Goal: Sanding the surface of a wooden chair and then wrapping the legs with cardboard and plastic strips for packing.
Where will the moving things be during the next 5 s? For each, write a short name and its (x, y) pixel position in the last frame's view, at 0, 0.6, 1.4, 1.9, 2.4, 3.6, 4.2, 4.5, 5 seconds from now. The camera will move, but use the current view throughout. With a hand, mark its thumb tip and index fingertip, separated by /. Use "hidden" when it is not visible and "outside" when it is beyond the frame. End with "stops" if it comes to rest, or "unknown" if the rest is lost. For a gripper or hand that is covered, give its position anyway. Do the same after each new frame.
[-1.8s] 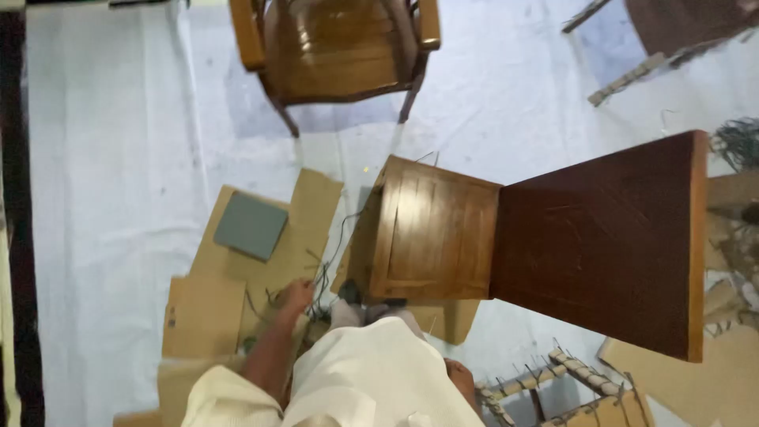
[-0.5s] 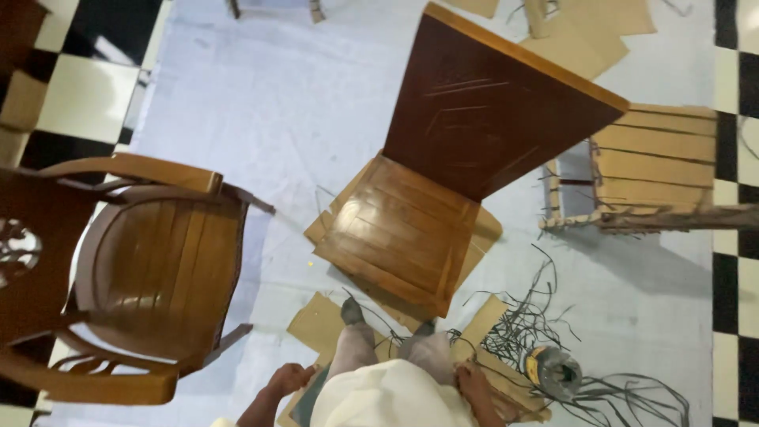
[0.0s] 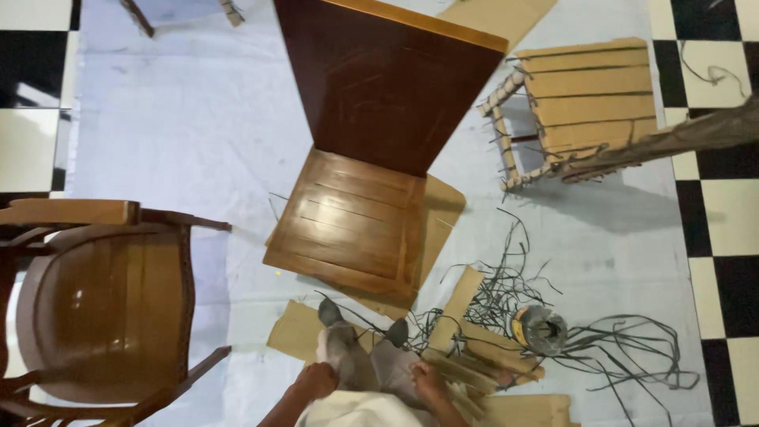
high-backed wooden chair without arms: (365, 176) (365, 176) (358, 189) (370, 196) (368, 207) (361, 217) stops
left hand: (338, 375)/(331, 380) (318, 310)/(319, 302) (301, 202)/(279, 196) (314, 201)/(294, 195) (315, 197)/(294, 192) (351, 243)/(341, 216) (352, 254)/(351, 230) stops
right hand: (413, 366)/(409, 367) (403, 280)/(409, 279) (416, 251)/(427, 240) (426, 254)/(434, 241) (427, 250)/(433, 239) (429, 257)/(431, 257) (381, 261)/(382, 246) (377, 258)/(379, 242) (382, 263)/(386, 244)

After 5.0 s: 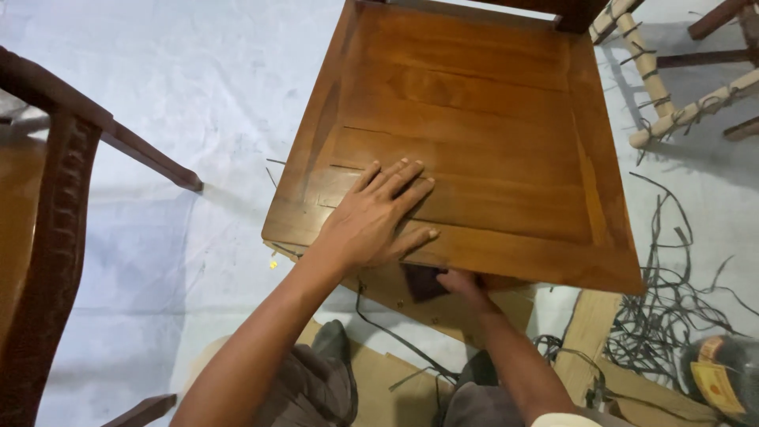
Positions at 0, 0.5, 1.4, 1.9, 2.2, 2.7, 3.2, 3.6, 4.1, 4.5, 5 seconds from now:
dark purple sanding cloth: (425, 282) (406, 276) (526, 273) (554, 249) (513, 239) (552, 226) (503, 257) (513, 244) (539, 239) (520, 244) (545, 220)
left hand: (434, 233)/(427, 178) (431, 233)/(424, 180) (425, 243)/(419, 190) stops
right hand: (431, 277)/(436, 247) (434, 294)/(415, 272) (539, 293)/(540, 240) (549, 225)/(565, 186) (489, 230)/(534, 177) (546, 206)/(568, 170) (495, 260)/(500, 210) (496, 250)/(520, 199) (525, 244)/(532, 196) (497, 267)/(518, 208) (544, 210)/(559, 172)

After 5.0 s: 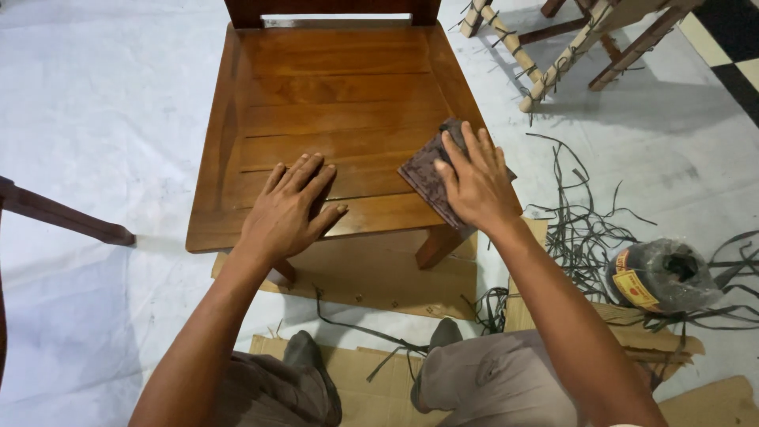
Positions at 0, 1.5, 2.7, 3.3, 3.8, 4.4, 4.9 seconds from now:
dark purple sanding cloth: (445, 173) (422, 163) (270, 167) (283, 211) (416, 182) (440, 148) (382, 116)
left hand: (342, 208)/(329, 165) (341, 211)/(329, 169) (251, 172)/(232, 141) (274, 177)/(262, 145) (310, 210)/(291, 163) (309, 170)/(302, 146) (313, 162)/(288, 125)
right hand: (439, 165)/(446, 133) (411, 163)/(432, 122) (247, 199)/(242, 143) (256, 229)/(259, 203) (410, 176)/(414, 142) (431, 143)/(442, 112) (370, 112)/(381, 80)

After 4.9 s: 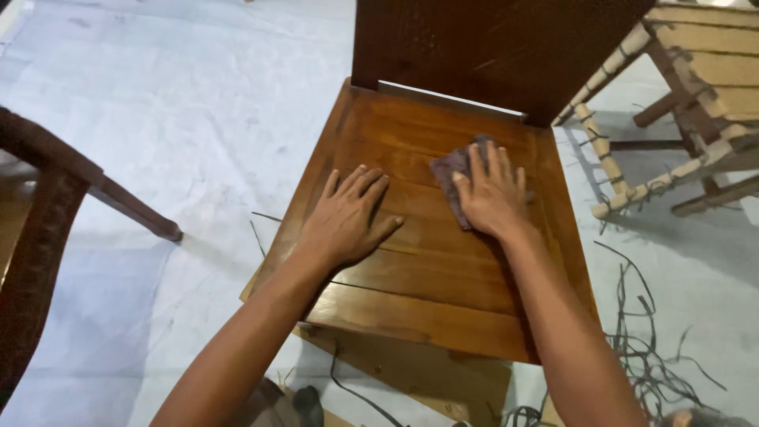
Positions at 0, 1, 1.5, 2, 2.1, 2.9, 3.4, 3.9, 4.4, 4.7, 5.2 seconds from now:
dark purple sanding cloth: (468, 180) (367, 150) (344, 124) (365, 124) (393, 127) (539, 194) (540, 247) (388, 234) (357, 264) (395, 272) (528, 281)
left hand: (400, 219)/(382, 175) (393, 203)/(364, 150) (392, 195)/(351, 140) (391, 199)/(359, 151) (391, 199)/(360, 156) (400, 190)/(372, 156) (401, 233)/(383, 187) (359, 243)/(349, 211) (345, 247)/(335, 217) (388, 276)/(378, 228) (405, 278)/(391, 223)
right hand: (459, 175)/(476, 145) (359, 172)/(357, 133) (331, 129)/(335, 99) (357, 120)/(360, 92) (384, 121)/(389, 92) (534, 185)/(551, 159) (533, 241)/(553, 209) (363, 240)/(377, 199) (304, 323)/(292, 277) (385, 279)/(383, 239) (526, 275)/(537, 242)

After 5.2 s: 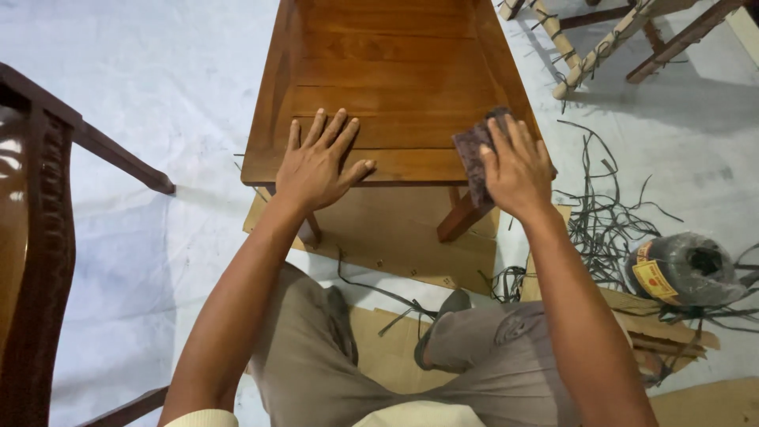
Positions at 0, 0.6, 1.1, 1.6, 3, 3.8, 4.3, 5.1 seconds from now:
dark purple sanding cloth: (489, 157) (497, 135) (457, 68) (402, 42) (385, 75) (471, 98) (472, 86) (445, 17)
left hand: (373, 164)/(353, 119) (363, 151)/(357, 132) (395, 75)/(380, 39) (388, 68)/(369, 32) (373, 77)/(365, 64) (384, 93)/(380, 70) (422, 68)/(406, 56) (428, 73)/(415, 50)
right hand: (485, 150)/(493, 120) (492, 127)/(504, 99) (450, 58)/(456, 34) (388, 38)/(381, 11) (376, 81)/(372, 49) (471, 84)/(493, 63) (479, 76)/(486, 57) (430, 36)/(415, 15)

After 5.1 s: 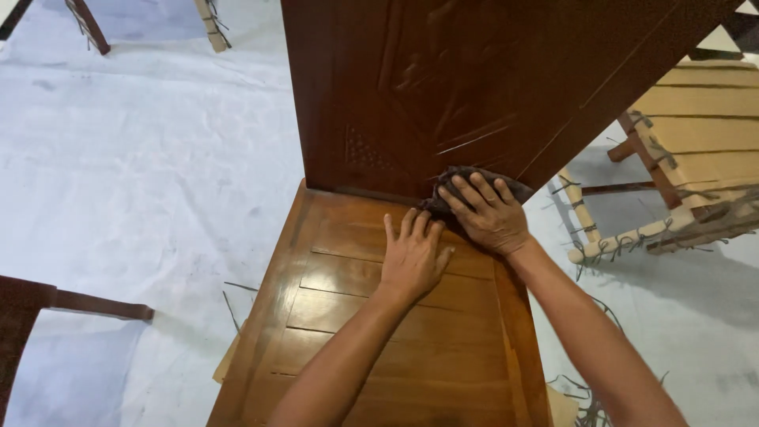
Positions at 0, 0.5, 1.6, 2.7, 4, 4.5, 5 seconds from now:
dark purple sanding cloth: (474, 192) (496, 113) (372, 178) (320, 154) (396, 92) (483, 106) (487, 85)
left hand: (450, 250)/(438, 222) (451, 248)/(437, 220) (446, 252)/(437, 223) (444, 250)/(431, 208) (450, 248)/(431, 208) (451, 249)/(431, 211) (446, 251)/(426, 214)
right hand: (456, 205)/(442, 187) (481, 130)/(486, 94) (373, 198)/(344, 185) (309, 171)/(284, 161) (385, 108)/(358, 74) (468, 118)/(449, 93) (471, 110)/(471, 60)

